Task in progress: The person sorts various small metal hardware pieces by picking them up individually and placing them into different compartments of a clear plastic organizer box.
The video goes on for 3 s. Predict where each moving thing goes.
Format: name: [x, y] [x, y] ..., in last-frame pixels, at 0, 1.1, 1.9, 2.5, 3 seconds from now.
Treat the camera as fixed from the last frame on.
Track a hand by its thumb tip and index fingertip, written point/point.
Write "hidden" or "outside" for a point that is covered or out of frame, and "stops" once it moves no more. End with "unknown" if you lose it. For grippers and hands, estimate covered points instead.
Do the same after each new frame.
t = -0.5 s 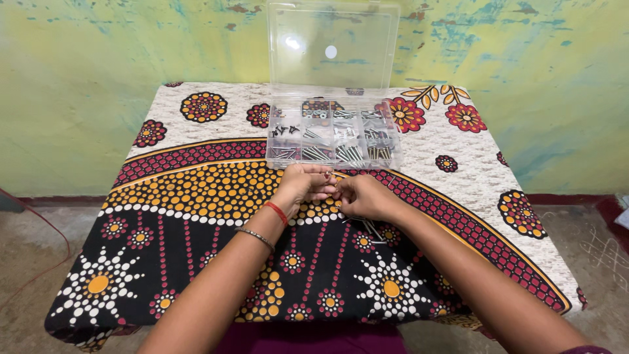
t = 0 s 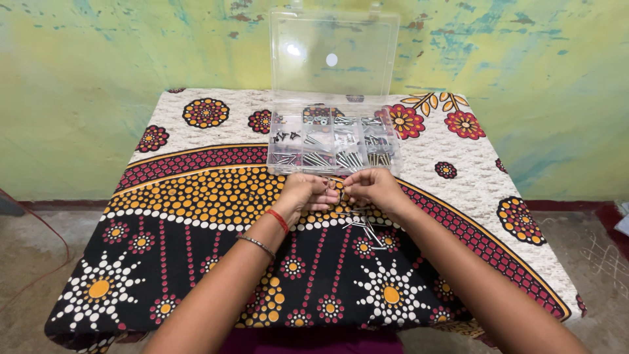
small silver screw: [343, 187] [335, 182] [357, 122] [381, 114] hidden
bunch of small silver screws: [330, 185] [332, 186] [349, 124] [340, 117] [348, 132]
left hand: [325, 184]/[329, 185] [334, 186]/[338, 189] [349, 126]/[351, 126] [338, 121]/[340, 119] [344, 132]/[349, 130]
right hand: [349, 190]/[346, 186] [340, 186]/[333, 178] [365, 124]/[363, 120] [384, 116]/[385, 114] [373, 132]/[372, 132]

